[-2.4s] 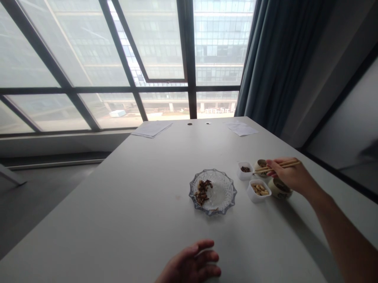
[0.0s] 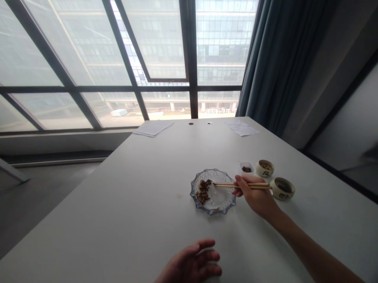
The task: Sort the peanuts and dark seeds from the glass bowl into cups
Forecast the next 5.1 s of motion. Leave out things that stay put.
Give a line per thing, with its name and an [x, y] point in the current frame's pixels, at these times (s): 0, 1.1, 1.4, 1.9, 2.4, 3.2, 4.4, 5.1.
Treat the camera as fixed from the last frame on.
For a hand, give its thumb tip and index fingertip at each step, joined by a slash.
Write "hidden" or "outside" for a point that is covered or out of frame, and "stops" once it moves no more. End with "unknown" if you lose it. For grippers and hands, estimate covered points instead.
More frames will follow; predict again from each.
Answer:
pair of wooden chopsticks: [242, 186] [238, 187] [238, 189] [258, 178] [279, 169] [236, 190] [256, 180] [251, 181]
right hand: [235, 176]/[234, 187] [229, 183]/[229, 191] [228, 183]/[229, 191] [248, 167]/[245, 174] [264, 158]/[261, 165] [229, 185]/[226, 194] [244, 173]/[243, 182] [243, 170]/[240, 179]

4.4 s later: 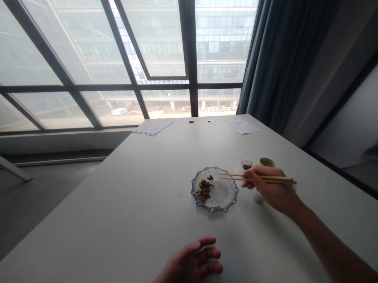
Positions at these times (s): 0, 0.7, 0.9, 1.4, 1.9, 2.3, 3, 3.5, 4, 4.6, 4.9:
pair of wooden chopsticks: [258, 178] [253, 179] [282, 167] [255, 178] [237, 190] [282, 167] [239, 183] [251, 180] [281, 167] [236, 187] [242, 183]
dark seed: hidden hidden hidden hidden hidden [211, 178] [211, 178] [217, 169] hidden hidden hidden
right hand: [245, 171]/[244, 180] [244, 168]/[241, 177] [266, 156]/[262, 164] [246, 171]/[243, 179] [230, 184]/[228, 195] [266, 157]/[262, 163] [232, 179]/[232, 187] [242, 173]/[240, 181] [265, 157]/[264, 165] [230, 185]/[229, 192] [235, 178]/[232, 185]

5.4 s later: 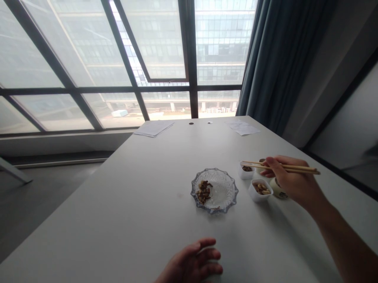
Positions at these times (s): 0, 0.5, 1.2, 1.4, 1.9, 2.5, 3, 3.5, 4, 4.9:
pair of wooden chopsticks: [280, 167] [238, 186] [290, 165] [280, 167] [236, 186] [237, 187] [257, 176] [282, 165] [238, 184] [279, 167]
right hand: [265, 159]/[262, 165] [230, 183]/[231, 190] [274, 153]/[271, 160] [263, 159]/[261, 164] [229, 182]/[228, 190] [229, 181]/[228, 189] [246, 168]/[244, 175] [267, 157]/[267, 164] [231, 180]/[231, 187] [264, 160]/[264, 166]

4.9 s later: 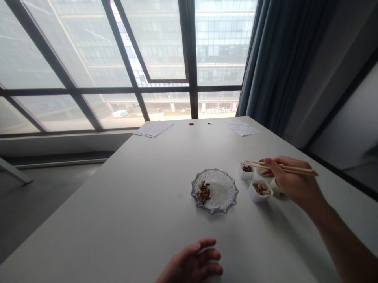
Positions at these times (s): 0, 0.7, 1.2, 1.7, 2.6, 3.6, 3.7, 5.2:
pair of wooden chopsticks: [279, 167] [237, 189] [236, 189] [281, 166] [231, 191] [241, 189] [239, 190] [242, 190]
right hand: [263, 160]/[263, 167] [228, 183]/[226, 192] [231, 181]/[228, 192] [268, 156]/[267, 164] [224, 187]/[224, 195] [232, 182]/[232, 193] stops

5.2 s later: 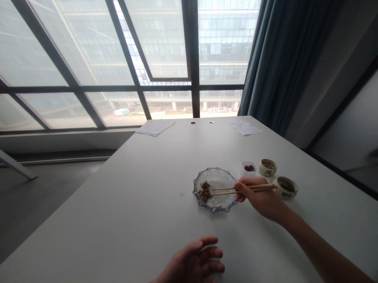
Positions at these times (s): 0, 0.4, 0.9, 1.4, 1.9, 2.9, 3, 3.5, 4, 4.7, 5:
pair of wooden chopsticks: [245, 189] [240, 192] [289, 165] [246, 193] [238, 197] [256, 187] [246, 193] [250, 188] [289, 165] [246, 192] [244, 193]
right hand: [235, 183]/[235, 193] [232, 186]/[230, 196] [274, 154]/[272, 161] [236, 191]/[239, 201] [230, 194]/[230, 206] [245, 180]/[244, 188] [237, 188]/[236, 197] [242, 178]/[237, 186] [275, 155]/[272, 162] [236, 188]/[238, 196] [234, 190]/[238, 198]

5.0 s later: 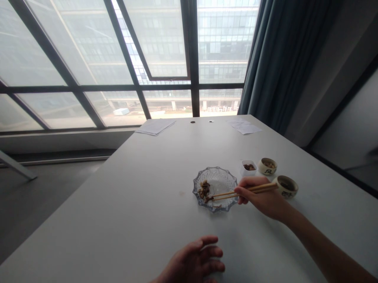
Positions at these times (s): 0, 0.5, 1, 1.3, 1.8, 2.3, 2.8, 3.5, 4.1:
pair of wooden chopsticks: [245, 192] [287, 167] [271, 175] [241, 195] [247, 188] [299, 162] [290, 163] [289, 165] [241, 198]
dark seed: [212, 198] [238, 159] hidden hidden hidden hidden hidden hidden hidden
right hand: [234, 188]/[238, 197] [273, 156]/[270, 163] [257, 168]/[256, 175] [231, 190]/[234, 201] [240, 178]/[236, 187] [285, 149]/[283, 157] [279, 151]/[277, 160] [278, 153]/[275, 161] [231, 196]/[234, 207]

